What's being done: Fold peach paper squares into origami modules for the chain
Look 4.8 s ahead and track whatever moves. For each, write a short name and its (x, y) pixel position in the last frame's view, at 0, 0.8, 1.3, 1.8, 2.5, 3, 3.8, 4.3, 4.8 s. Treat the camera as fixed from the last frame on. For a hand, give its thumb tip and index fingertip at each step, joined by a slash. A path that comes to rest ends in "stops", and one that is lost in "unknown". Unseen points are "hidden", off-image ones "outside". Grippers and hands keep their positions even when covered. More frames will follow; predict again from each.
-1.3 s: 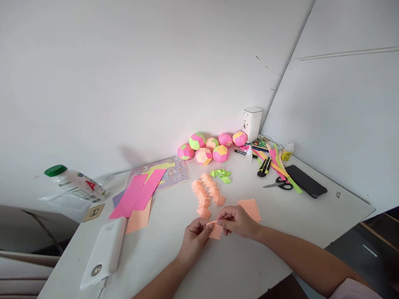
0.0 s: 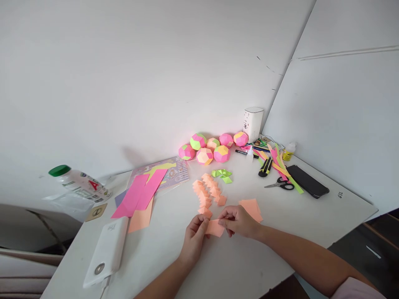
left hand: (209, 219)/(209, 225) (210, 221)/(209, 229) (216, 228)/(214, 234) (211, 219)/(210, 228) (216, 226)/(217, 227) (218, 229)/(221, 219) (215, 224)/(213, 220) (216, 226)/(216, 214) (216, 226)/(218, 216)
right hand: (219, 222)/(221, 225) (230, 215)/(232, 216) (222, 229)/(224, 231) (221, 215)/(227, 218) (218, 222)/(220, 224) (217, 221)/(218, 224) (220, 225)/(227, 226) (220, 222)/(227, 224) (219, 221)/(224, 224)

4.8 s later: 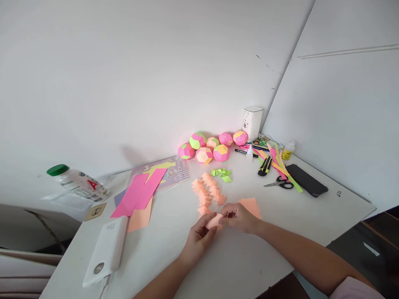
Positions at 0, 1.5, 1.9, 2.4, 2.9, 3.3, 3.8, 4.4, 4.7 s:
small creased peach paper square: (214, 221) (216, 225) (216, 226) (218, 226) (219, 227) (219, 229) (219, 228) (218, 233) (217, 233)
left hand: (216, 225)/(218, 215) (216, 224)/(215, 227) (217, 225)/(216, 229) (217, 225)/(215, 219) (217, 223)/(216, 222) (216, 222)/(214, 230) (210, 220)/(208, 228) (215, 225)/(214, 233) (213, 227)/(211, 234)
right hand: (219, 220)/(223, 223) (219, 220)/(221, 222) (218, 222)/(216, 223) (218, 221)/(215, 222) (219, 221)/(217, 224) (219, 222)/(217, 225) (220, 220)/(218, 224) (220, 227)/(221, 230) (226, 226)/(228, 228)

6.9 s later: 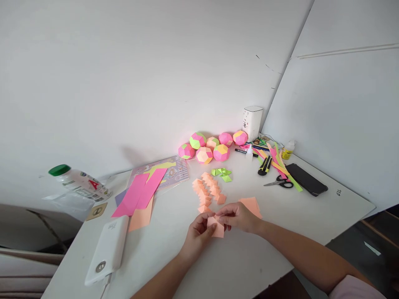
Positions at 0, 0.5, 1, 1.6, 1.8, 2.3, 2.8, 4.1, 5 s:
left hand: (215, 223)/(215, 215) (214, 223)/(215, 214) (214, 223)/(215, 216) (215, 223)/(214, 214) (215, 222)/(213, 214) (215, 223)/(215, 217) (216, 223)/(216, 229) (215, 222)/(212, 230) (212, 218)/(212, 227)
right hand: (219, 219)/(216, 219) (219, 220)/(216, 220) (219, 221)/(216, 221) (219, 222)/(215, 221) (218, 225)/(218, 230) (220, 224)/(226, 232) (219, 222)/(224, 231) (219, 220)/(223, 225) (219, 219)/(219, 217)

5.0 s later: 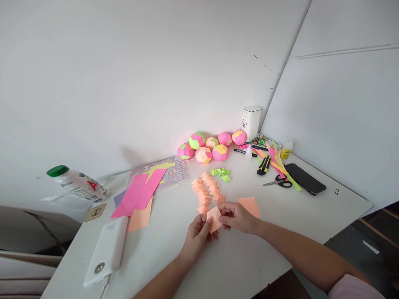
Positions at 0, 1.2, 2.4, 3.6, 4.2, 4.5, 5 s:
left hand: (212, 218)/(211, 227) (216, 224)/(214, 212) (217, 223)/(216, 218) (216, 220)/(215, 228) (214, 216)/(213, 226) (214, 216)/(215, 224) (210, 213)/(209, 221)
right hand: (219, 219)/(219, 217) (219, 220)/(216, 218) (218, 221)/(215, 225) (216, 220)/(218, 226) (218, 221)/(222, 227) (217, 219)/(222, 225) (213, 217)/(218, 223)

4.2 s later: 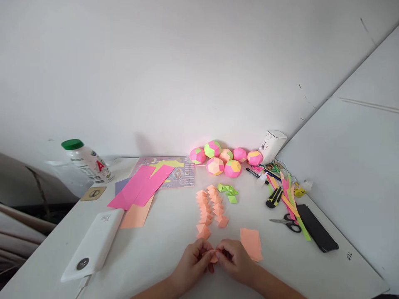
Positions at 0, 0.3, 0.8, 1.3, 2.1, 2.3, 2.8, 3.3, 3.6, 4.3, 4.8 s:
small creased peach paper square: (213, 256) (212, 252) (212, 250) (216, 236) (216, 243) (216, 243) (217, 242) (216, 243) (217, 242) (216, 241) (213, 240)
left hand: (216, 249)/(212, 257) (217, 249)/(214, 256) (214, 244)/(209, 251) (216, 235)/(214, 242) (218, 243)/(217, 252) (218, 243)/(218, 252) (216, 242)/(220, 247) (217, 242)/(222, 243) (215, 243)/(221, 241) (212, 244)/(218, 247) (217, 240)/(217, 241)
right hand: (218, 253)/(220, 261) (217, 250)/(221, 258) (214, 247)/(217, 255) (219, 234)/(219, 241) (221, 241)/(221, 248) (222, 240)/(221, 247) (221, 240)/(223, 247) (222, 240)/(223, 247) (220, 240)/(220, 246) (219, 244)/(219, 248) (220, 240)/(216, 241)

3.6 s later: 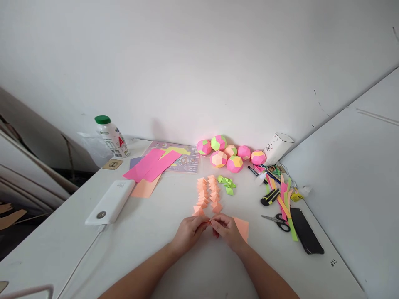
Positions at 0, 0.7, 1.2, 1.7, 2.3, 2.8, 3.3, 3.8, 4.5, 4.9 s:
small creased peach paper square: (209, 223) (208, 223) (206, 220) (211, 214) (208, 219) (208, 219) (207, 219) (207, 220) (207, 226) (208, 227)
left hand: (208, 223)/(212, 223) (205, 224)/(209, 228) (209, 220)/(209, 222) (205, 210)/(204, 217) (206, 216)/(208, 210) (207, 216)/(207, 219) (208, 217)/(208, 219) (209, 218)/(210, 220) (207, 215)/(204, 226) (209, 218)/(204, 228)
right hand: (212, 221)/(211, 227) (210, 225)/(210, 228) (212, 221)/(208, 223) (220, 219)/(217, 221) (216, 228)/(208, 231) (212, 228)/(210, 223) (216, 223)/(213, 227) (212, 225)/(211, 227) (213, 228)/(207, 227) (213, 230)/(204, 231)

